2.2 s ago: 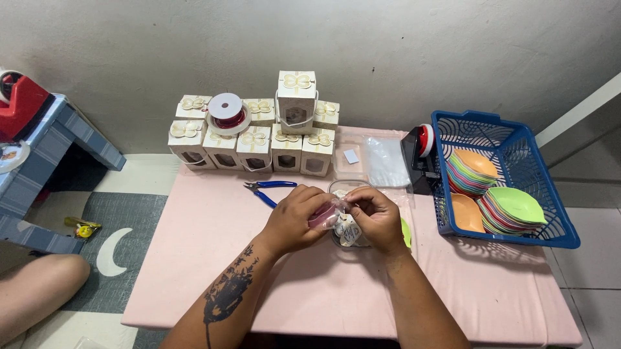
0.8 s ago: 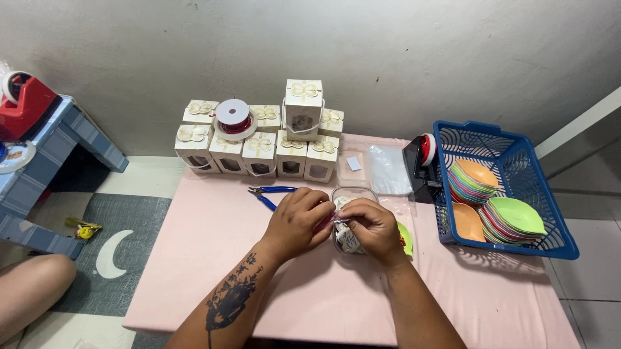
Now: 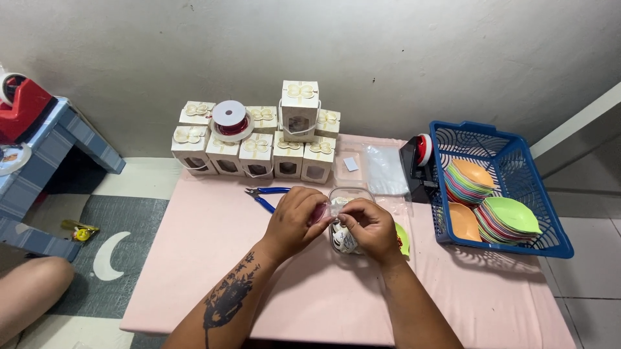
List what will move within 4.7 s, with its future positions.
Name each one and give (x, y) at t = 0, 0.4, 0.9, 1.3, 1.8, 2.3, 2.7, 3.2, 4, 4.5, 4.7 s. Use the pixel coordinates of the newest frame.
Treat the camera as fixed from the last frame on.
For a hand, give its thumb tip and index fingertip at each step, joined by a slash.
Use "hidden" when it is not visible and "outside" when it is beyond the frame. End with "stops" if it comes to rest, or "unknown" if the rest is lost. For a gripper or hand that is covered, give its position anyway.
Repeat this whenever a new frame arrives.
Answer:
pink leaf-shaped dish in a clear plastic bag: (317, 213) (322, 216) (322, 218) (322, 220) (321, 216) (320, 216) (322, 218) (323, 222) (322, 219) (319, 226) (315, 227)
left hand: (332, 218)/(326, 203) (337, 222)/(329, 204) (336, 223)/(330, 204) (333, 225)/(331, 206) (328, 208)/(324, 206) (331, 218)/(326, 200) (326, 215)/(327, 204) (327, 225)/(325, 209) (321, 214)/(324, 207) (325, 226)/(321, 215) (322, 224)/(319, 219)
right hand: (341, 215)/(342, 210) (350, 206)/(338, 210) (344, 208)/(343, 205) (348, 209)/(339, 208) (332, 215)/(333, 207) (339, 209)/(341, 203) (342, 211)/(340, 205) (344, 208)/(341, 204) (339, 211)/(339, 201) (337, 221)/(329, 217) (334, 221)/(328, 219)

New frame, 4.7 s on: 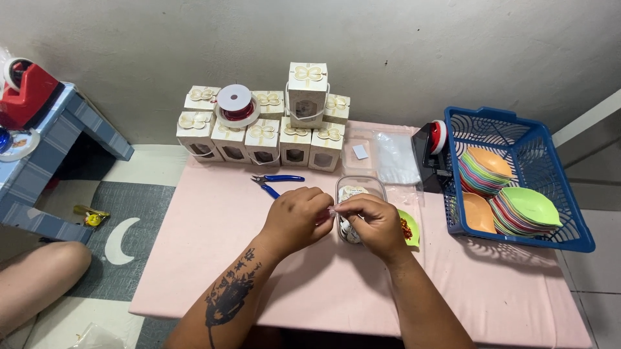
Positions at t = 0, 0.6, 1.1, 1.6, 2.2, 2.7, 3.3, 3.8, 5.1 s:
pink leaf-shaped dish in a clear plastic bag: (322, 217) (321, 241) (315, 249) (312, 249) (309, 256) (309, 254) (305, 257) (316, 223) (334, 208)
left hand: (330, 214)/(327, 209) (337, 218)/(343, 218) (337, 230)/(340, 232) (335, 226)/(340, 233) (332, 237)/(329, 245) (330, 233)/(335, 245) (322, 235)/(325, 248) (325, 200)/(338, 202) (337, 209)/(341, 193)
right hand: (342, 211)/(336, 209) (348, 212)/(342, 207) (346, 218)/(339, 213) (347, 216)/(337, 207) (335, 234)/(333, 227) (342, 219)/(336, 213) (330, 234)/(329, 231) (345, 210)/(344, 210) (350, 201)/(349, 198)

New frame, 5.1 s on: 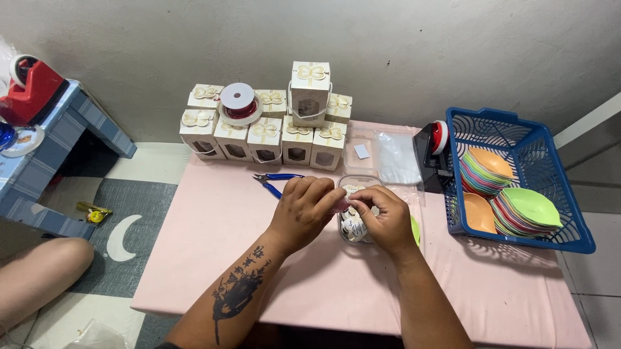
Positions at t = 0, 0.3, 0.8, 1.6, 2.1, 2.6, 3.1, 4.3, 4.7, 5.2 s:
pink leaf-shaped dish in a clear plastic bag: (335, 207) (338, 207) (326, 212) (324, 233) (327, 240) (326, 252) (328, 269) (327, 253) stops
left hand: (338, 207)/(342, 192) (341, 203)/(344, 192) (337, 221)/(341, 199) (340, 217)/(341, 215) (344, 219)/(344, 219) (350, 234)/(350, 234) (353, 258)/(353, 257) (349, 236)/(348, 237) stops
right hand: (351, 200)/(350, 196) (355, 197)/(352, 194) (343, 213)/(340, 215) (345, 206)/(345, 197) (361, 194)/(363, 188) (408, 219)/(402, 214) (400, 221)/(396, 216) (395, 223)/(392, 217) (397, 225)/(396, 221) (400, 215)/(399, 210)

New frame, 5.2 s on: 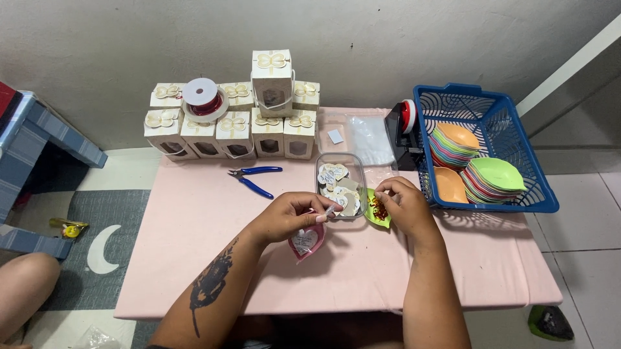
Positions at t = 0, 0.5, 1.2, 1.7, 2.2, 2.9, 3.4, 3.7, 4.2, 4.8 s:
pink leaf-shaped dish in a clear plastic bag: (306, 240) (291, 217) (264, 195) (274, 202) (301, 208) (304, 205) (302, 225) (299, 231) stops
left hand: (326, 220)/(325, 221) (301, 189)/(299, 192) (264, 162)/(264, 167) (281, 170)/(280, 175) (312, 190)/(311, 191) (315, 196)/(318, 196) (316, 198)/(317, 197) (315, 205)/(315, 205) stops
right hand: (377, 195)/(375, 190) (377, 194)/(375, 189) (293, 215)/(293, 215) (299, 201)/(299, 201) (316, 187)/(316, 187) (323, 188)/(322, 187) (321, 197)/(321, 193) (323, 202)/(320, 198) stops

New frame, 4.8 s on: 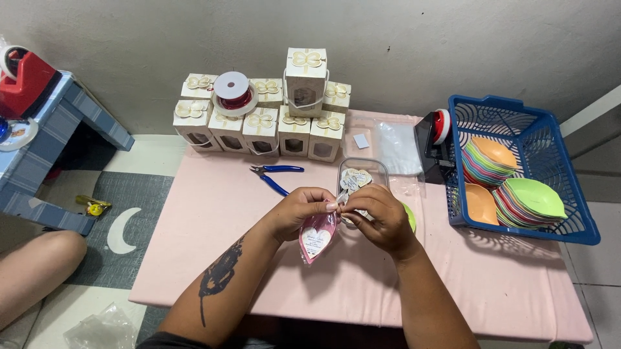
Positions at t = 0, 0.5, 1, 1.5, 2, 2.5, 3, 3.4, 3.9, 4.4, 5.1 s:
pink leaf-shaped dish in a clear plastic bag: (316, 238) (318, 236) (325, 230) (326, 229) (327, 229) (327, 226) (327, 218) (327, 224) (330, 225) (331, 218) (328, 223)
gold twist tie: (340, 210) (343, 207) (344, 207) (345, 208) (345, 208) (345, 207) (345, 202) (345, 199) hidden hidden hidden
right hand: (342, 211)/(343, 209) (344, 205)/(346, 204) (351, 206)/(345, 201) (348, 210)/(345, 204) (346, 206)/(345, 207) (346, 207)/(350, 207) (344, 203)/(346, 201) (348, 200)/(346, 200) (343, 204)/(345, 206) (345, 205)/(348, 205) (343, 206)/(344, 193)

